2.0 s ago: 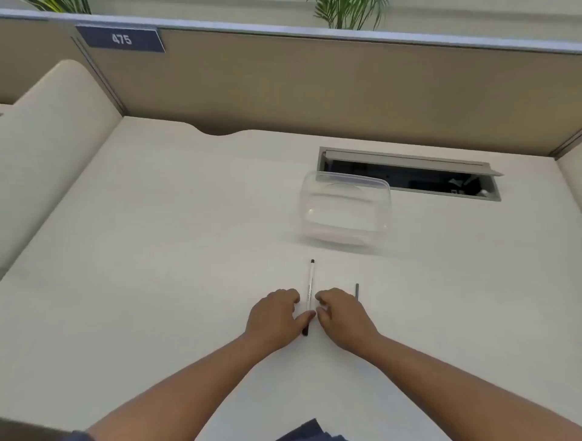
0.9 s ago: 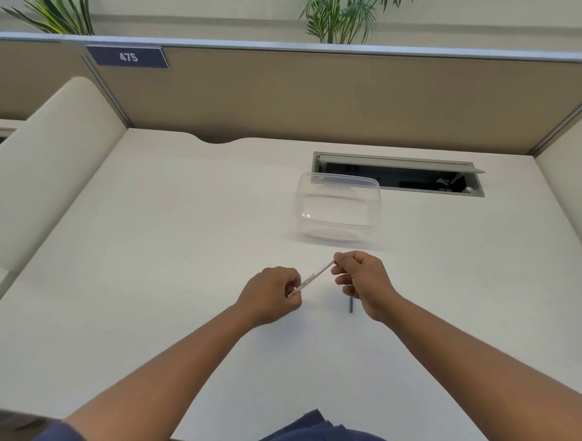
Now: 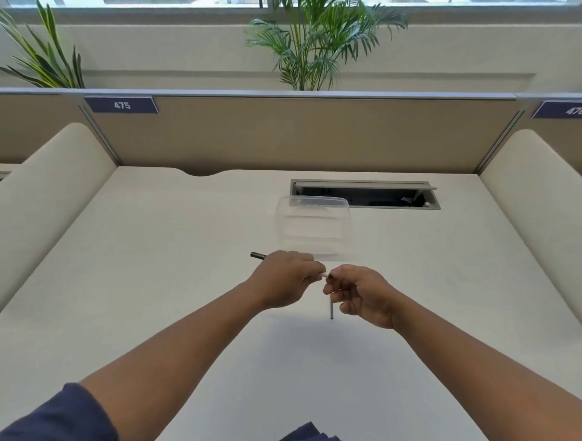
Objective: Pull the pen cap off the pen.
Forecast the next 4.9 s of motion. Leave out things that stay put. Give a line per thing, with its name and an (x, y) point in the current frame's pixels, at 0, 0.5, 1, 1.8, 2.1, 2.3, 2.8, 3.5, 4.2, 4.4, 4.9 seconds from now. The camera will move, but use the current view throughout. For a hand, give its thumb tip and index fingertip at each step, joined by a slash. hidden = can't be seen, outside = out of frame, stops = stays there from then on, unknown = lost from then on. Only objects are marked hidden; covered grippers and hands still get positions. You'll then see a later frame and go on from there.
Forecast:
white pen barrel with black end: (290, 266) (294, 261) (291, 252) (288, 247) (287, 250) (287, 252) (289, 253) (293, 259) (298, 264) (299, 261) (291, 261)
left hand: (318, 272)/(318, 275) (319, 274)/(320, 275) (318, 265)/(316, 272) (316, 258)/(315, 263) (316, 258)/(315, 268) (318, 260)/(315, 271) (317, 263)/(314, 272) (322, 263)/(320, 275) (323, 275)/(321, 286) (323, 271)/(321, 283) (320, 271)/(319, 282)
right hand: (332, 275)/(327, 283) (330, 279)/(322, 297) (328, 268)/(335, 288) (327, 263)/(328, 276) (329, 260)/(333, 279) (329, 260)/(334, 278) (329, 268)/(329, 280) (334, 265)/(338, 277) (330, 275)/(342, 288) (336, 273)/(347, 278) (329, 270)/(333, 290)

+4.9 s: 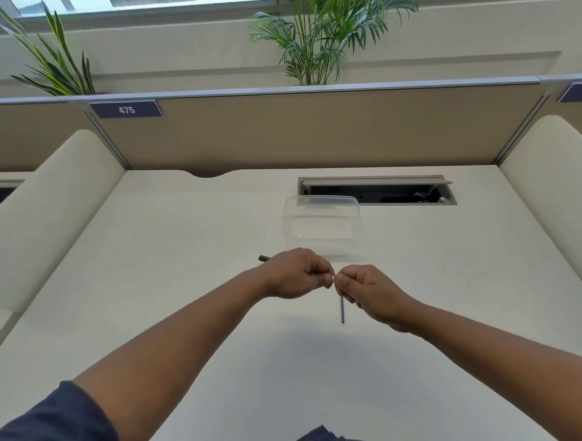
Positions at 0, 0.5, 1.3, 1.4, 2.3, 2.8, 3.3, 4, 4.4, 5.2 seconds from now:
white pen barrel with black end: (297, 267) (298, 271) (298, 271) (298, 270) (293, 274) (293, 275) (293, 284) (296, 292) (292, 288) (290, 280)
left hand: (328, 277)/(327, 289) (329, 277)/(327, 290) (330, 277)/(329, 289) (330, 277)/(328, 285) (326, 281)/(325, 290) (328, 280)/(324, 293) (327, 285)/(325, 300) (328, 294)/(321, 312) (330, 294)/(311, 304) (329, 285)/(322, 294)
right hand: (338, 276)/(343, 298) (340, 279)/(345, 291) (340, 277)/(339, 293) (340, 279)/(337, 293) (336, 283)/(333, 299) (336, 275)/(332, 295) (337, 288)/(338, 296) (335, 302)/(341, 309) (336, 300)/(337, 314) (337, 288)/(341, 305)

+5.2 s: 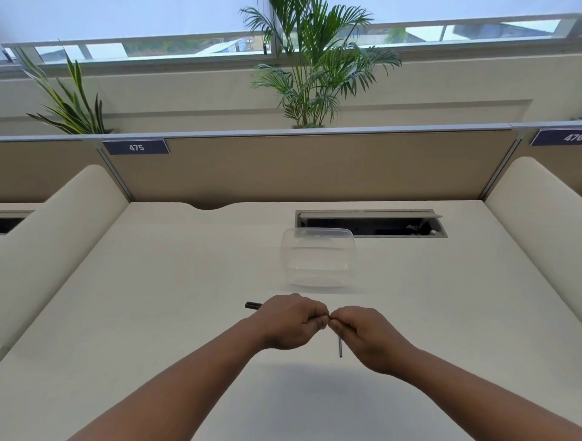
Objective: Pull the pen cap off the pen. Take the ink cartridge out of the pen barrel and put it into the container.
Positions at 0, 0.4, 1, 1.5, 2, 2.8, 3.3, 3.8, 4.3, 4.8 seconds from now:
white pen barrel with black end: (288, 311) (286, 313) (288, 319) (286, 320) (296, 326) (297, 323) (297, 322) (301, 314) (320, 318) (331, 311)
short black pen cap: hidden (333, 320) (337, 328) (355, 322) (366, 328) (361, 330) (360, 332) hidden hidden hidden
left hand: (326, 316)/(319, 326) (324, 317)/(315, 326) (327, 323)/(318, 332) (321, 318)/(312, 329) (311, 321)/(323, 312) (310, 315)/(319, 312) (309, 317)/(319, 315) (313, 312)/(318, 309) (316, 323)/(317, 321) (308, 325)/(309, 323)
right hand: (334, 319)/(338, 336) (336, 323)/(335, 331) (342, 331)/(340, 332) (364, 332)/(362, 334) (371, 338)/(373, 345) (367, 338)/(372, 345) (367, 336)/(371, 343) (337, 326)/(339, 340) (318, 311)/(319, 315) (325, 310)/(327, 307)

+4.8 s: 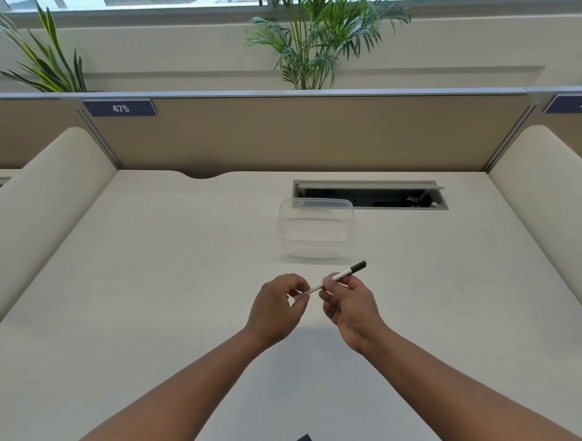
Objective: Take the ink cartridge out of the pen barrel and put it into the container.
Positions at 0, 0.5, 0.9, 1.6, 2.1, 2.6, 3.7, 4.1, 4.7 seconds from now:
white pen barrel with black end: (329, 282) (332, 278) (329, 279) (331, 286) (332, 285) (325, 282) (290, 274) (281, 275) (273, 269)
left hand: (306, 296)/(307, 293) (295, 315)/(290, 283) (279, 305)/(280, 290) (277, 307)/(279, 291) (277, 308)/(279, 291) (317, 308)/(315, 294) (306, 289)/(305, 286) (299, 287)/(297, 284) (290, 283)/(289, 281)
right hand: (323, 281)/(326, 278) (327, 282)/(329, 281) (325, 283)/(327, 285) (328, 288)/(329, 294) (330, 286)/(332, 292) (320, 284)/(326, 288) (312, 304)/(316, 306) (315, 308)/(317, 310) (329, 301)/(327, 303)

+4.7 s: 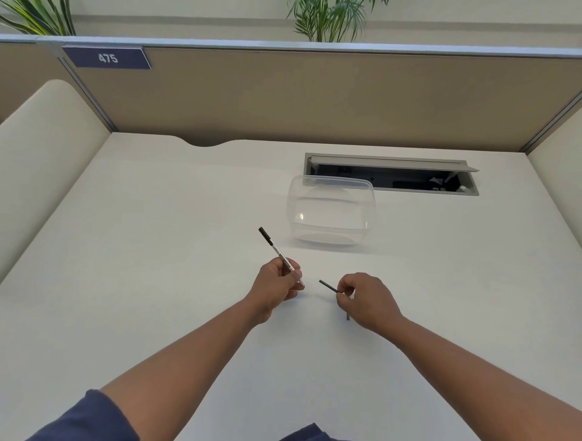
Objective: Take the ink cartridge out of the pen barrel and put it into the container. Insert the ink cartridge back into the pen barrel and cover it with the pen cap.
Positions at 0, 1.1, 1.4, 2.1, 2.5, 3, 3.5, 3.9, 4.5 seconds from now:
white pen barrel with black end: (282, 257) (279, 257) (280, 258) (283, 263) (285, 275) (300, 289) (297, 304) (291, 307) (280, 310)
thin blue ink cartridge: (347, 315) (347, 315) (347, 315) (347, 315) (347, 315) (347, 315) (347, 315) (347, 315) (335, 299)
thin dark ink cartridge: (332, 288) (322, 216) (323, 220) stops
left hand: (299, 273)/(298, 271) (294, 270)/(289, 274) (296, 272)/(290, 275) (305, 277)/(299, 278) (311, 283)/(307, 284) (305, 289)/(266, 274) (297, 304)/(312, 298) (289, 312)/(304, 308) (279, 313)/(293, 310)
right hand: (342, 296)/(340, 297) (336, 217)/(331, 220) (336, 222)/(331, 224) (330, 246)/(332, 248) (318, 300)/(325, 299) (333, 304)/(336, 310) (335, 314)/(338, 317) (352, 317)/(357, 321) (347, 315)/(348, 320)

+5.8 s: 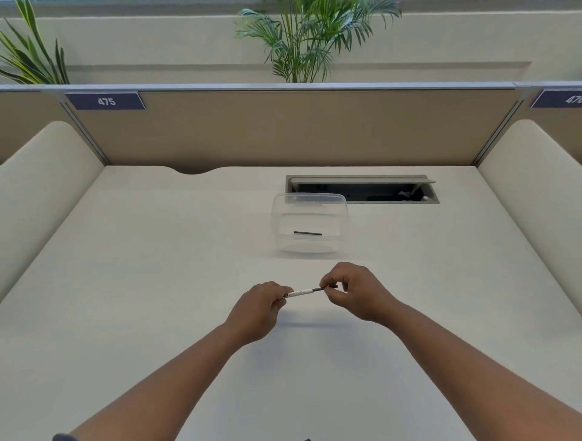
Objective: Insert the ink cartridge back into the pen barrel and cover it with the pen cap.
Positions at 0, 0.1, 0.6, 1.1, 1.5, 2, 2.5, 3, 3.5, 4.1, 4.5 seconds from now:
white pen barrel with black end: (282, 296) (283, 295) (284, 284) (281, 286) (284, 290) (283, 294) (285, 294) (283, 297) (288, 297) (292, 297) (293, 300)
short black pen cap: (351, 293) (351, 293) (351, 293) (351, 293) (352, 297) (338, 291) (321, 281) (323, 292) (324, 290) (326, 292) (327, 294)
left hand: (280, 299)/(294, 296) (282, 298)/(295, 293) (285, 289)/(294, 283) (285, 291)/(293, 284) (287, 294)/(294, 289) (288, 296)/(296, 291) (287, 296)/(295, 295) (283, 298)/(296, 291) (296, 296)/(301, 299) (301, 295)/(292, 304) (303, 297)/(303, 311)
right hand: (328, 290)/(321, 290) (323, 289)/(318, 286) (320, 286)/(318, 267) (354, 301)/(361, 291) (349, 304)/(361, 306) (346, 301)/(348, 302) (333, 286)/(331, 287) (332, 290)/(326, 293) (326, 290)/(322, 291) (329, 292)/(329, 305) (330, 296)/(325, 292)

